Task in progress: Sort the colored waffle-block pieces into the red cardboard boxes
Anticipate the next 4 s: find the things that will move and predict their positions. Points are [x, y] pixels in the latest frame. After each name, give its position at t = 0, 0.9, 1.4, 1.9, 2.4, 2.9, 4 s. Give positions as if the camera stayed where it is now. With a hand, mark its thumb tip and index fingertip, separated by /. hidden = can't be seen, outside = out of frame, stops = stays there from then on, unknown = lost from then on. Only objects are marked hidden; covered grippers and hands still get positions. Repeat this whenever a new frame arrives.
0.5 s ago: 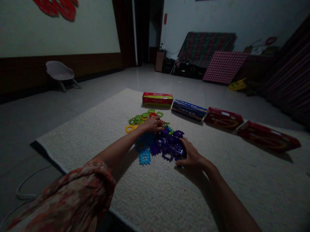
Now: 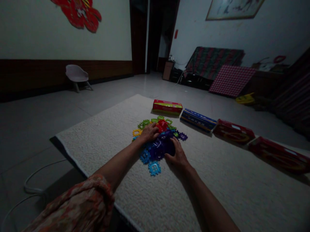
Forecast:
pile of colored waffle blocks: [158, 140] [147, 140] [144, 140] [143, 140] [145, 139] [141, 138] [137, 133]
left hand: [158, 134]/[159, 131] [137, 119]/[138, 119] [133, 117]/[134, 116] [131, 116]/[131, 116] [131, 117]/[132, 117] [128, 116]/[130, 116] [158, 169]/[160, 160]
right hand: [167, 153]/[170, 138] [165, 119]/[169, 115] [151, 120]/[152, 119] [167, 121]/[168, 119] [164, 129]/[166, 126] [149, 118]/[149, 116] [169, 150]/[168, 145]

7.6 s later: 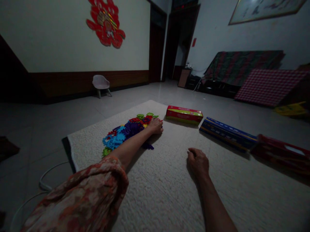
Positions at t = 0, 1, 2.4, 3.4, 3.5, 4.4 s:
pile of colored waffle blocks: [130, 132] [142, 133] [142, 138] [144, 142] stops
left hand: [162, 129]/[161, 126] [156, 116]/[152, 111] [152, 122]/[152, 122] [130, 123]/[134, 121] [114, 124]/[118, 122] [122, 130]/[125, 127]
right hand: [190, 152]/[187, 149] [190, 151]/[188, 150] [162, 131]/[165, 127] [169, 158]/[167, 148] [150, 161]/[149, 150] [110, 156]/[113, 144]

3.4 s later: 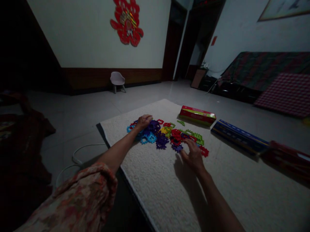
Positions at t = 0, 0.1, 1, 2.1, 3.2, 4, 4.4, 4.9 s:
pile of colored waffle blocks: [162, 134] [160, 133] [161, 134] [179, 142] [181, 142] [185, 145] [185, 144] [186, 142]
left hand: [151, 118]/[153, 117] [138, 117]/[140, 116] [142, 123]/[144, 121] [180, 138]/[182, 134] [148, 138]/[148, 136] [170, 151]/[174, 145] [173, 152]/[178, 148] [173, 152]/[178, 149]
right hand: [183, 149]/[182, 141] [168, 149]/[167, 141] [135, 141]/[137, 133] [177, 158]/[180, 146] [155, 157]/[161, 144] [174, 163]/[175, 154] stops

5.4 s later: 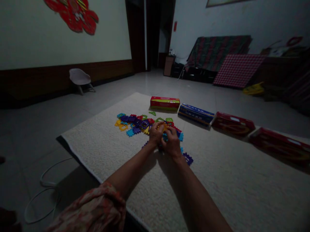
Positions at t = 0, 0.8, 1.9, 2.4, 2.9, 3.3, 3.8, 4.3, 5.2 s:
pile of colored waffle blocks: [153, 128] [152, 130] [155, 138] [164, 143] [172, 149] [171, 148] [170, 147] [173, 146] [175, 147]
left hand: [162, 126]/[164, 123] [126, 113]/[125, 112] [145, 120]/[146, 118] [158, 123]/[159, 120] [173, 125]/[176, 122] [157, 117]/[160, 115] [134, 122]/[133, 121] [154, 123]/[154, 121] [161, 115]/[161, 113]
right hand: [163, 137]/[162, 131] [160, 119]/[159, 117] [152, 120]/[155, 120] unknown

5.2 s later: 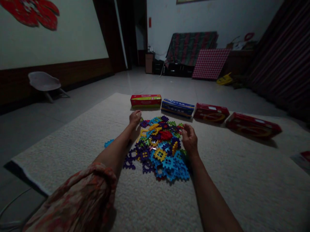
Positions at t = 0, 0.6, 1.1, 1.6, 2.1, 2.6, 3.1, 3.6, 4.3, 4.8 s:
left hand: [142, 113]/[143, 112] [148, 123]/[149, 117] [161, 121]/[163, 116] [118, 136]/[117, 134] [137, 146]/[135, 139] [144, 164]/[140, 142] [151, 166]/[153, 148] [158, 155]/[161, 153] [163, 128]/[167, 123] [137, 139]/[137, 135]
right hand: [181, 129]/[182, 125] [178, 134]/[179, 129] [177, 134]/[178, 129] [177, 134]/[178, 130] [179, 147]/[184, 141] [165, 173]/[178, 146] [164, 174]/[175, 148] [172, 164]/[174, 150] [172, 130]/[174, 122] [180, 154]/[181, 147]

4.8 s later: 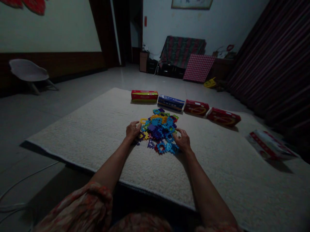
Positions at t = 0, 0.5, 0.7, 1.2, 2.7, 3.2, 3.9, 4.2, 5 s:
pile of colored waffle blocks: [159, 131] [158, 132] [158, 131] [160, 129] [161, 128] [164, 127] [164, 128] [165, 129] [167, 125]
left hand: [140, 124]/[140, 122] [148, 137]/[147, 133] [148, 138]/[147, 131] [154, 136]/[153, 129] unknown
right hand: [173, 133]/[174, 130] [159, 154]/[165, 139] [159, 153]/[164, 140] [160, 150]/[163, 139] [171, 130]/[175, 126] [174, 130]/[178, 126] [177, 130]/[179, 125] [169, 137]/[170, 130] [162, 142]/[158, 136]

